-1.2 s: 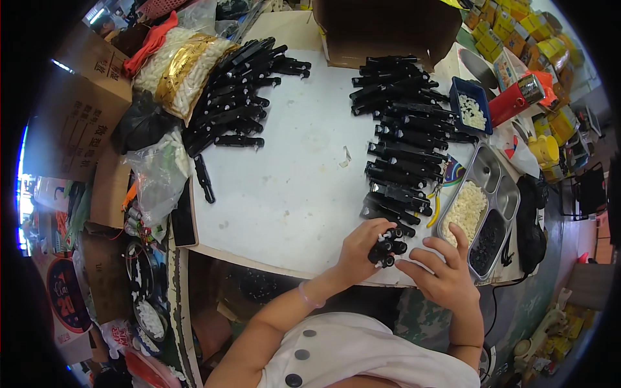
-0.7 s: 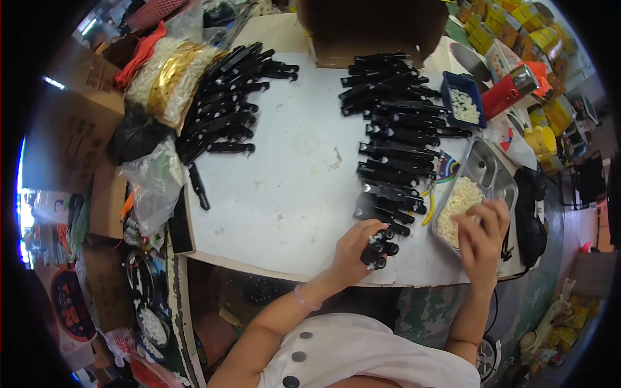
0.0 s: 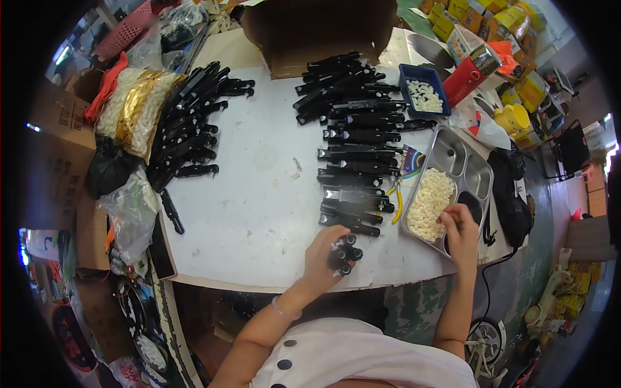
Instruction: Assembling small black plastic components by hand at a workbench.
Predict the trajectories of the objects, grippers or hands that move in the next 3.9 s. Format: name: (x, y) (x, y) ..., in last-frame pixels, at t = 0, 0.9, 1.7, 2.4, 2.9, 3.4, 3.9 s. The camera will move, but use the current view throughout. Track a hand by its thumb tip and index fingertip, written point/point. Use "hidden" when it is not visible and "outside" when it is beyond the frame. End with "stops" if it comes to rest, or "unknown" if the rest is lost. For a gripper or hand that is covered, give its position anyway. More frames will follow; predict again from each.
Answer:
right hand: (443, 215)/(443, 214) (362, 252)/(368, 248) (373, 250)/(378, 248) (437, 214)/(440, 211) (428, 215)/(433, 209) (364, 245)/(362, 237) (358, 248)/(354, 237)

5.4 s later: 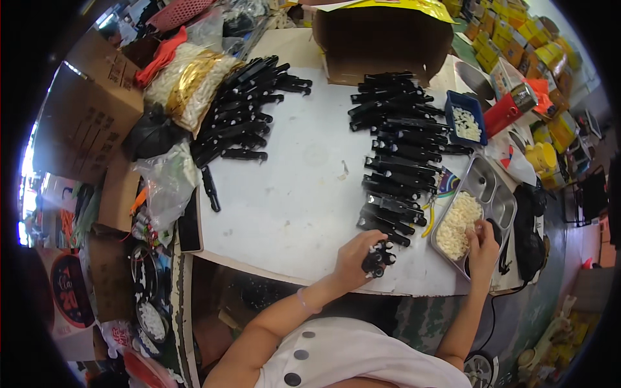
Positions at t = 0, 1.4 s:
right hand: (472, 231)/(472, 228) (395, 267)/(395, 262)

